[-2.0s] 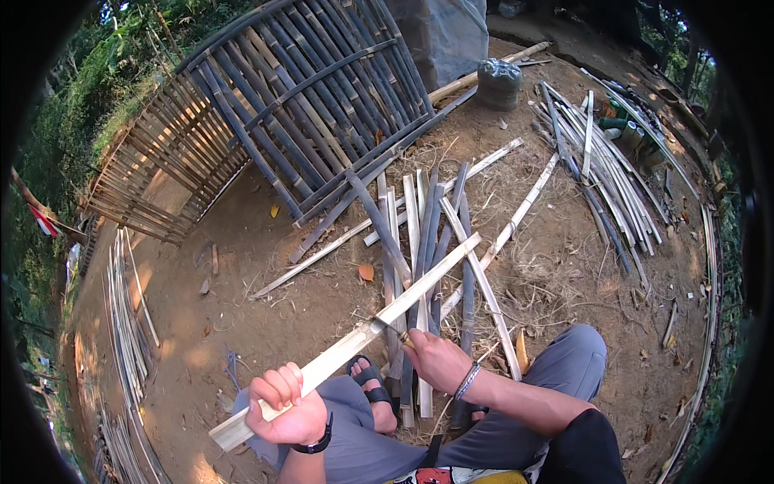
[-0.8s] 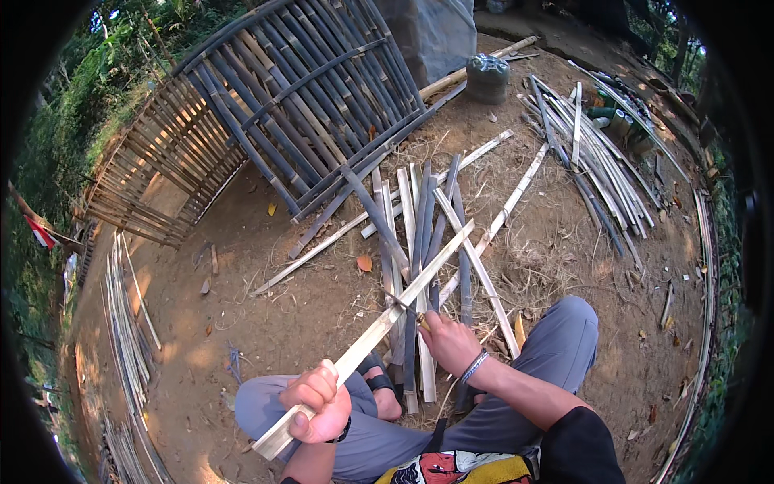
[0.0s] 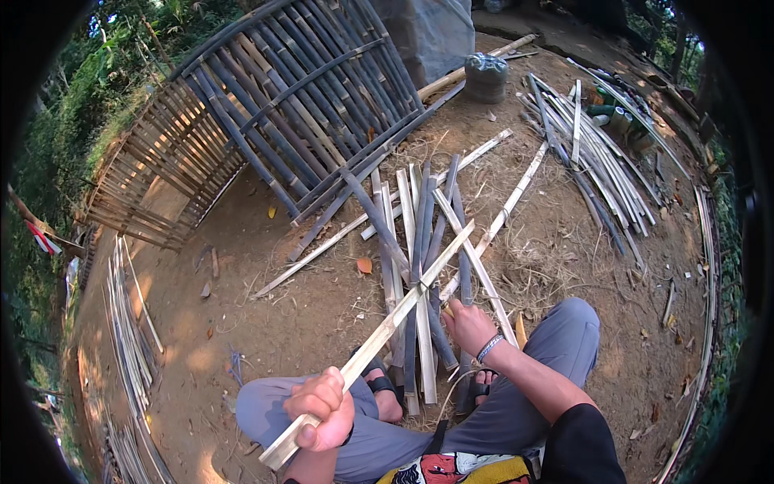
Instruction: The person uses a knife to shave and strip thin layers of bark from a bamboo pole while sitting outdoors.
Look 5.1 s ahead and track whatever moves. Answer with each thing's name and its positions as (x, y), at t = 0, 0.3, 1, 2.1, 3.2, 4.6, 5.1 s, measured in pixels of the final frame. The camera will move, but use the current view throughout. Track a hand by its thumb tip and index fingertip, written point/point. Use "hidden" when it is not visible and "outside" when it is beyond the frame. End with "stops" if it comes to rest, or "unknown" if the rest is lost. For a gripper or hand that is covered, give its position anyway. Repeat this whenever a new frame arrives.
long pale bamboo strip: (379, 338) (373, 333) (373, 336) (363, 388) (336, 407) (363, 405) (365, 404)
knife with yellow handle: (439, 302) (433, 299) (421, 303) (387, 386) (377, 389) (413, 365) (408, 375)
left hand: (309, 431)/(323, 420) (300, 424)/(317, 416) (295, 422)/(312, 415) outside outside unknown
right hand: (438, 320)/(450, 318) (435, 316)/(447, 315) (432, 313)/(444, 312) (398, 405)/(411, 395) (395, 404)/(405, 386) (419, 382)/(432, 377) (423, 385)/(432, 380)

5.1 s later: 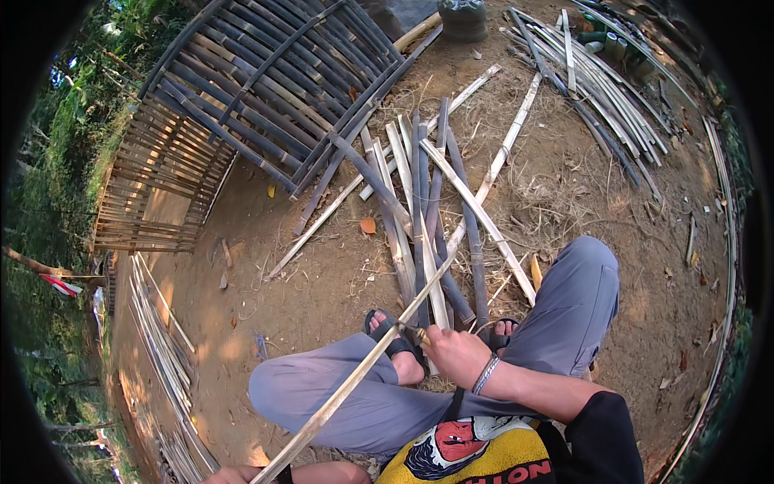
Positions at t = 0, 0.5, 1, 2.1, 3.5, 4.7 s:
long pale bamboo strip: (359, 373) (362, 366) (366, 366) (363, 365) (368, 359) (372, 351)
knife with yellow handle: (416, 333) (432, 309) (435, 306) (438, 299) (444, 285) (446, 281)
right hand: (433, 342)/(443, 336) (438, 326)/(451, 321) (442, 328)/(450, 323) (448, 315)/(451, 311) (453, 307)/(456, 301) (459, 299)/(460, 294)

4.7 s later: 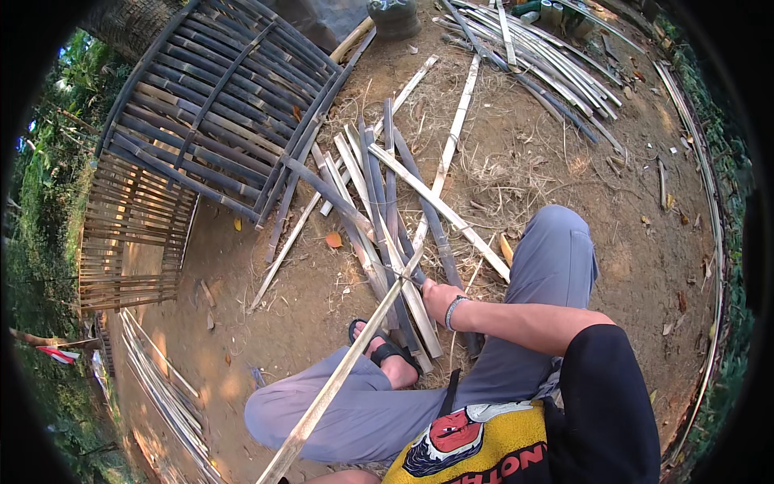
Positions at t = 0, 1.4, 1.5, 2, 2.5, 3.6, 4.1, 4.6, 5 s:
long pale bamboo strip: (346, 364) (336, 366) (336, 365) (338, 365) (338, 362) (282, 380) (271, 395) (280, 385) (300, 366)
knife with yellow handle: (415, 281) (415, 274) (413, 281) (427, 264) (406, 284) hidden hidden hidden hidden
left hand: outside outside outside outside outside (152, 479)/(174, 475) (164, 482)/(188, 477) (156, 483)/(179, 475) outside/(182, 477)
right hand: (431, 296)/(431, 291) (434, 288)/(435, 283) (431, 294)/(431, 288) (437, 282)/(438, 275) (426, 289)/(427, 284) (543, 334)/(546, 334) (538, 324)/(542, 324) (528, 327)/(532, 328) (540, 303)/(544, 305)

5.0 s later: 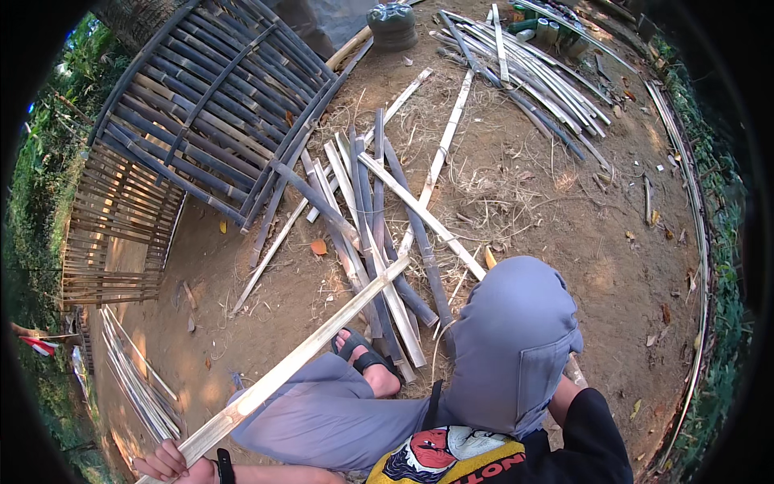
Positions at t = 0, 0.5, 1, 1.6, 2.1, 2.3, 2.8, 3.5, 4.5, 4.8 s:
long pale bamboo strip: (284, 369) (311, 368) (312, 351) (337, 347) (348, 353) (359, 356) (356, 352) (350, 348) (344, 348) (341, 347)
knife with yellow handle: hidden (534, 181) (390, 292) (394, 316) (407, 290) (406, 304) (394, 352) (402, 329) (401, 308) (391, 319)
left hand: outside/(162, 479) outside unknown
right hand: (524, 314)/(528, 317) (535, 211)/(537, 208) (399, 299)/(410, 293) (405, 320)/(417, 315) (413, 301)/(424, 297) (410, 319)/(422, 314) (404, 356)/(415, 346) (409, 334)/(423, 328) (400, 330)/(412, 326) (391, 338)/(404, 332)

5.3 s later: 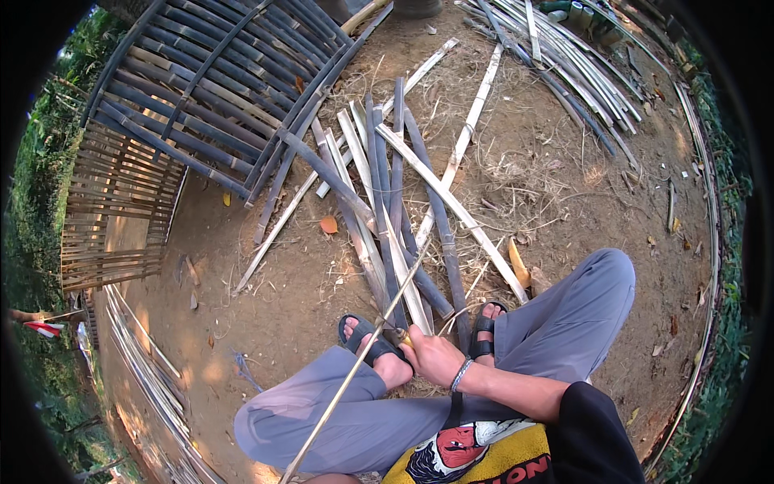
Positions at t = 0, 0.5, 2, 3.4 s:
knife with yellow handle: (400, 334) (398, 315) (413, 300) (407, 318)
right hand: (405, 337)/(419, 330) (403, 332)/(416, 325) (412, 321)/(425, 315) (415, 340)/(427, 330)

